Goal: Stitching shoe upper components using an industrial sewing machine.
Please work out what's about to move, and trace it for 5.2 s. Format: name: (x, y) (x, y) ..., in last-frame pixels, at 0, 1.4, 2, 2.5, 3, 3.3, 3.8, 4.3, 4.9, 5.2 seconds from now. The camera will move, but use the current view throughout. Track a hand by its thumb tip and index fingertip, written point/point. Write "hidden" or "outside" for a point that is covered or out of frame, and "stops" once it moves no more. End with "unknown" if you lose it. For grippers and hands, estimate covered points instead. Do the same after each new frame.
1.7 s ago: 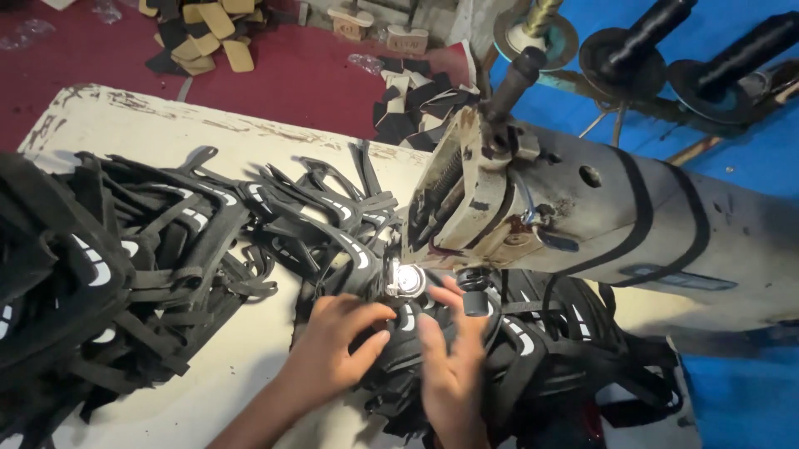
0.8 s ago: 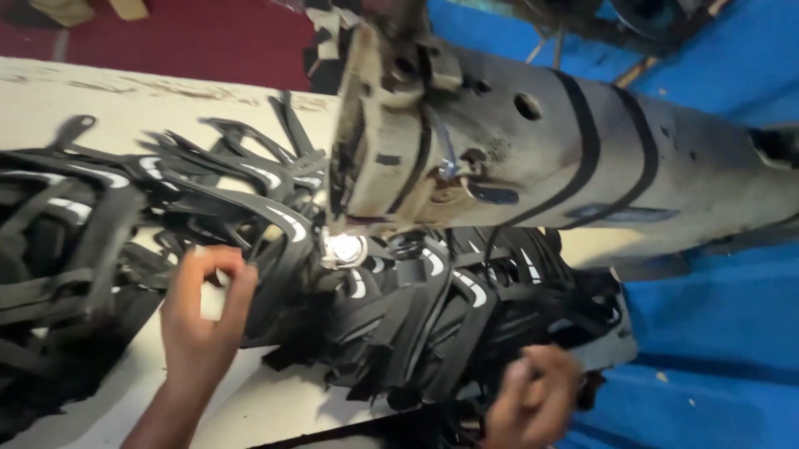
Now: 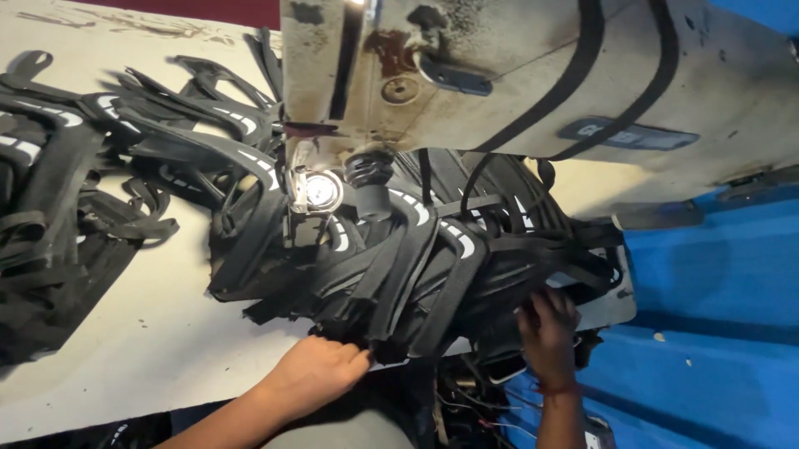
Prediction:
black V-shaped shoe upper piece with white marks: (267, 175) (267, 175) (267, 175) (248, 178) (204, 145) (232, 126) (211, 122) (217, 117) (207, 80) (216, 82)
left hand: (353, 374)/(358, 365) (341, 395)/(354, 381) (259, 266)/(255, 256) (253, 253)/(242, 227) (239, 238)/(250, 230) (271, 204)/(288, 175) (281, 224)/(290, 193) (291, 275)/(285, 235) (276, 189)/(270, 151) (270, 199)/(269, 176)
right hand: (520, 313)/(532, 295) (367, 180)/(366, 181) (363, 180)/(365, 184) (344, 206)/(341, 190) (269, 293)/(254, 237) (328, 204)/(335, 199) (309, 198)/(306, 184) (328, 203)/(329, 193) (342, 192)/(341, 184) (303, 279)/(306, 272)

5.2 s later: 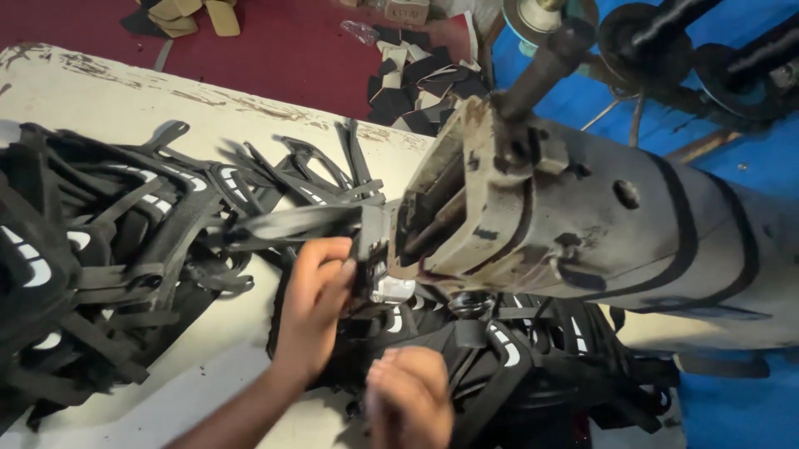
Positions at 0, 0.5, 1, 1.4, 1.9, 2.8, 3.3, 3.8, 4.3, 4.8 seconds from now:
black V-shaped shoe upper piece with white marks: (368, 218) (339, 206) (339, 206) (339, 206) (339, 206) (339, 206) (339, 206) hidden hidden hidden
black V-shaped shoe upper piece with white marks: hidden (479, 379) (374, 387) (373, 387) (373, 383) (371, 275) (358, 273) (368, 254) (368, 267) (358, 266)
left hand: (354, 284)/(355, 260) (416, 439)/(426, 411) (378, 355)/(386, 329) (370, 310)/(367, 286) (360, 370)/(348, 322) (356, 289)/(372, 258) (364, 301)/(361, 275) (363, 279)/(369, 257) (360, 297)/(365, 278) (361, 307)/(355, 288)
right hand: (374, 371)/(380, 367) (473, 384)/(499, 344) (394, 368)/(404, 336) (381, 341)/(384, 303) (384, 325)/(387, 286) (382, 331)/(383, 295) (393, 333)/(392, 292) (672, 381)/(692, 366) (679, 395)/(685, 368) (379, 346)/(393, 298)

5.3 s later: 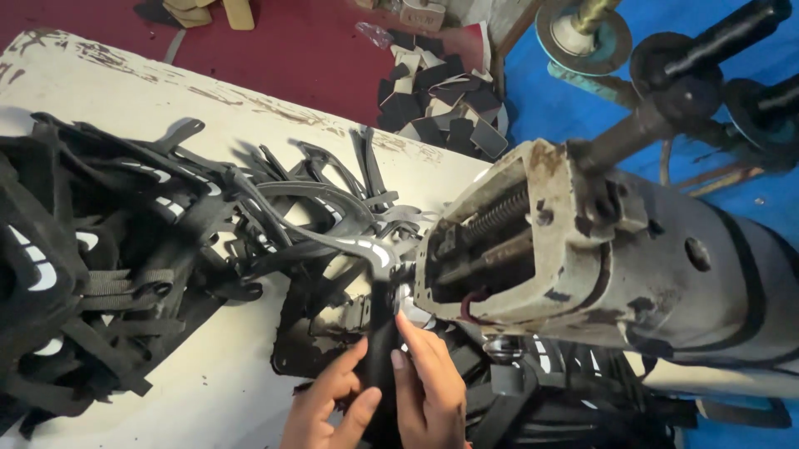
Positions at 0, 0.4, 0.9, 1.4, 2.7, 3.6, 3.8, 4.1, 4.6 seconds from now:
black V-shaped shoe upper piece with white marks: (381, 256) (378, 237) (340, 221) (340, 221) (340, 221) hidden hidden hidden hidden
black V-shaped shoe upper piece with white marks: hidden hidden (514, 419) (387, 409) (384, 318) (375, 270) (386, 266) (382, 269) (377, 277)
left hand: (370, 391)/(361, 364) (377, 327)/(375, 287) (390, 364)/(391, 340) (383, 358)/(378, 316) (370, 330)/(376, 283) (379, 298)/(375, 283) (379, 303)/(383, 281) (374, 311)/(383, 293) (374, 306)/(383, 277)
right hand: (398, 354)/(401, 316) (404, 363)/(407, 324) (482, 385)/(501, 367) (403, 377)/(414, 332) (397, 346)/(402, 306) unknown

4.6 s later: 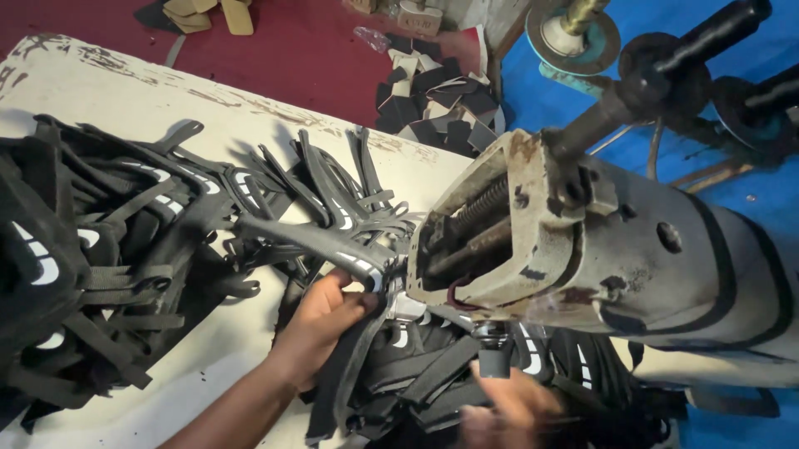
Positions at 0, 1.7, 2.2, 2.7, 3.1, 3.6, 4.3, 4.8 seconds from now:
black V-shaped shoe upper piece with white marks: (372, 274) (370, 223) stops
bunch of black shoe upper pieces: (562, 372) (562, 372) (578, 405) (503, 395) (483, 398) (457, 373) stops
black V-shaped shoe upper piece with white marks: hidden hidden hidden hidden hidden (462, 419) (375, 407) (370, 404)
left hand: (369, 302)/(378, 275) (430, 382)/(427, 359) outside/(538, 345) (450, 421)/(458, 364) (453, 384)/(451, 340) outside/(434, 434) (367, 354)/(370, 311) (368, 338)/(372, 284)
right hand: (508, 409)/(519, 380) outside (535, 446)/(572, 418) outside/(523, 440) (511, 397)/(540, 379) (475, 446)/(514, 405) (389, 365)/(398, 314) (386, 348)/(392, 305)

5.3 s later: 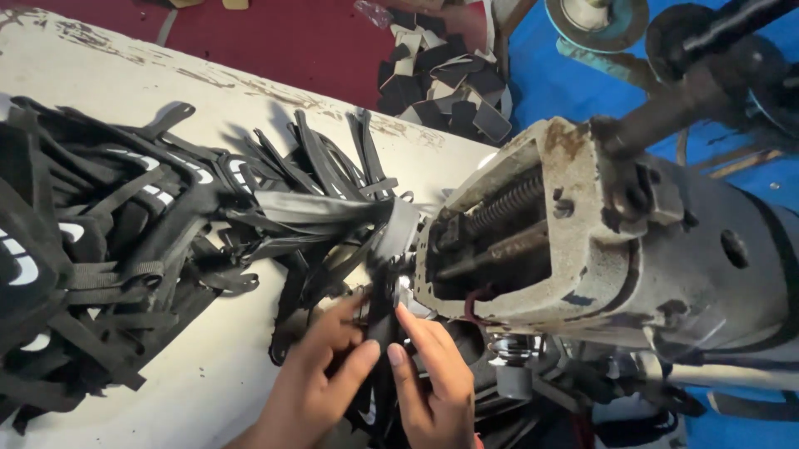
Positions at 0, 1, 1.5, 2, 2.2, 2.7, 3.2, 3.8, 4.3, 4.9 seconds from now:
black V-shaped shoe upper piece with white marks: (376, 397) (390, 286) (391, 291) (387, 276) (383, 277) (373, 287) (365, 289) (366, 254) (365, 220) (350, 218)
left hand: (370, 360)/(360, 303) (371, 302)/(379, 256) (389, 313)/(378, 290) (380, 299)/(386, 279) (376, 307)/(384, 278) (365, 311)/(373, 273) (366, 332)/(364, 307) (361, 363)/(355, 346) (366, 332)/(360, 311) outside
right hand: (396, 348)/(402, 307) (421, 350)/(406, 318) (421, 348)/(419, 311) (676, 417)/(694, 403) (667, 420)/(688, 400) (568, 432)/(569, 399) (383, 361)/(397, 311) (385, 363)/(390, 318) (386, 419)/(398, 394) (429, 426)/(450, 391)

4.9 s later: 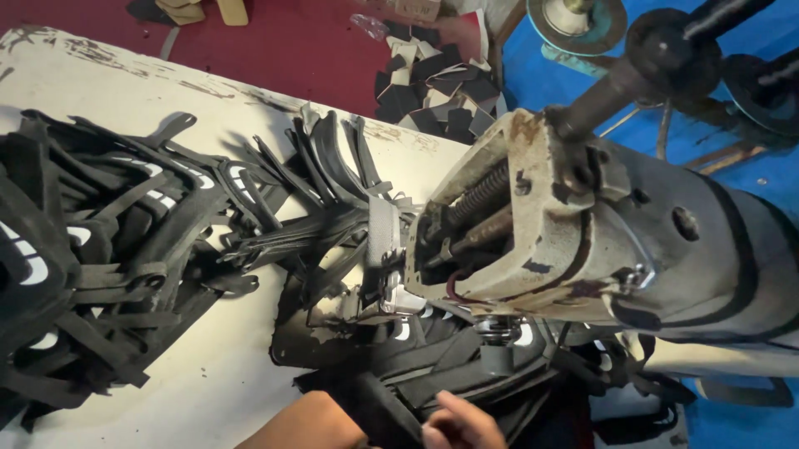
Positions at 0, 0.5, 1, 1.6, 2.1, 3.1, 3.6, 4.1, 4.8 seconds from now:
black V-shaped shoe upper piece with white marks: (393, 418) (377, 409) (363, 402) (371, 349) (376, 272) (378, 261) (377, 284) (369, 281) (368, 244)
left hand: outside/(401, 443) (371, 362)/(365, 310) (370, 321)/(368, 276) (356, 372)/(356, 321) (364, 298)/(379, 269) (369, 293)/(369, 281) (368, 315)/(377, 289) (377, 314)/(375, 294) (361, 387)/(354, 366)
right hand: (432, 417)/(453, 383) (402, 371)/(412, 324) (390, 341)/(397, 300) (386, 346)/(396, 301) (396, 339)/(396, 304) unknown

